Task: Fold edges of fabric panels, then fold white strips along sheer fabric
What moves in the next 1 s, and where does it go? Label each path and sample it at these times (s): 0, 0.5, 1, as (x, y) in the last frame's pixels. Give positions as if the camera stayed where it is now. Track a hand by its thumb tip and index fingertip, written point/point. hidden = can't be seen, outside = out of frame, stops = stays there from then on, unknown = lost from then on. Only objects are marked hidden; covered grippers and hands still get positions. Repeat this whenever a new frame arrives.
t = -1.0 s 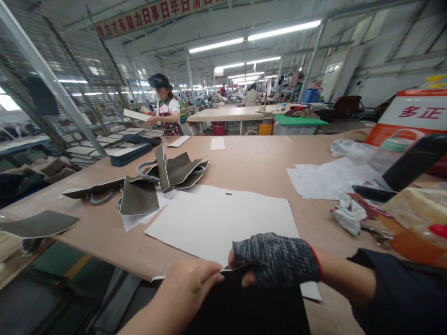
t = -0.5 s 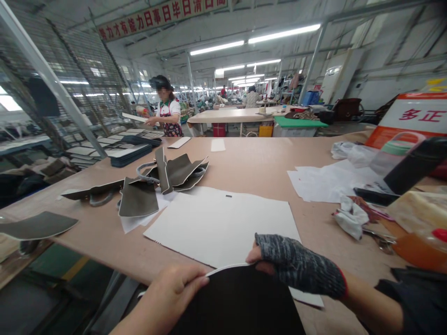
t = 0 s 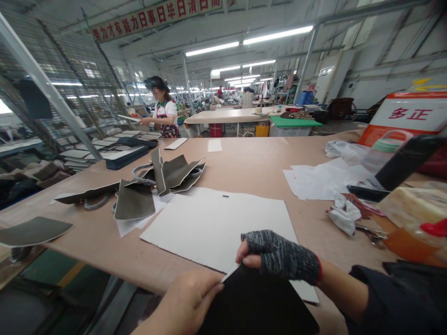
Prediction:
left hand: (220, 288)/(230, 290) (225, 279)/(228, 293) (225, 278)/(225, 294)
right hand: (244, 261)/(238, 262) (238, 262)/(231, 254) (230, 264)/(238, 275)

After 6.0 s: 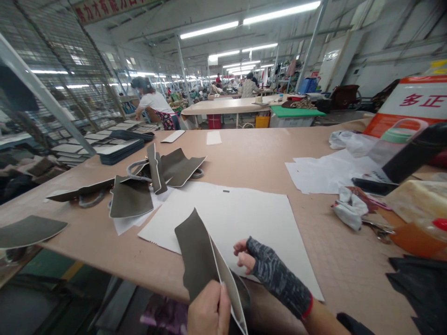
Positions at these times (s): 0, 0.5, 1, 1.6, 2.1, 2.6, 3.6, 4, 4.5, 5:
dark olive fabric panel with white edge: (208, 270) (209, 275) (216, 279) (219, 305) (222, 318) (225, 319) (233, 308) (232, 299) stops
right hand: (239, 258)/(236, 254) (231, 253)/(231, 247) (229, 254)/(225, 251) (230, 272)/(227, 277) (245, 283)/(232, 272) (245, 272)/(235, 262) (230, 266)/(230, 264) (257, 245)/(250, 231) (254, 248)/(249, 246) (253, 248)/(248, 247)

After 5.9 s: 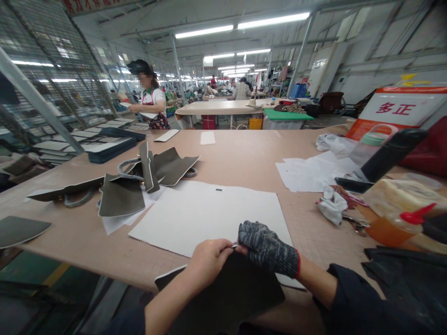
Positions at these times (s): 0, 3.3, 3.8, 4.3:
dark olive fabric panel with gray loop handle: (175, 167) (172, 159) (185, 187) (216, 250)
left hand: (229, 250)/(234, 253) (172, 180)/(173, 180) unknown

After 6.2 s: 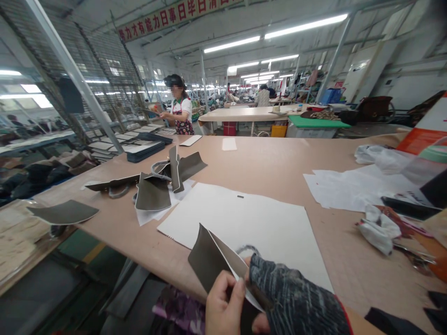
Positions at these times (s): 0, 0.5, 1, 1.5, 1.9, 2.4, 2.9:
dark olive fabric panel with gray loop handle: (225, 276) (245, 298) (248, 291) (251, 295) (249, 299) (246, 292) (246, 295)
left hand: (242, 281)/(241, 300) (205, 264)/(210, 248) (209, 269)/(217, 265) (235, 269)/(242, 270) (245, 268)/(253, 272) (235, 264)/(238, 275) (232, 266)/(234, 276)

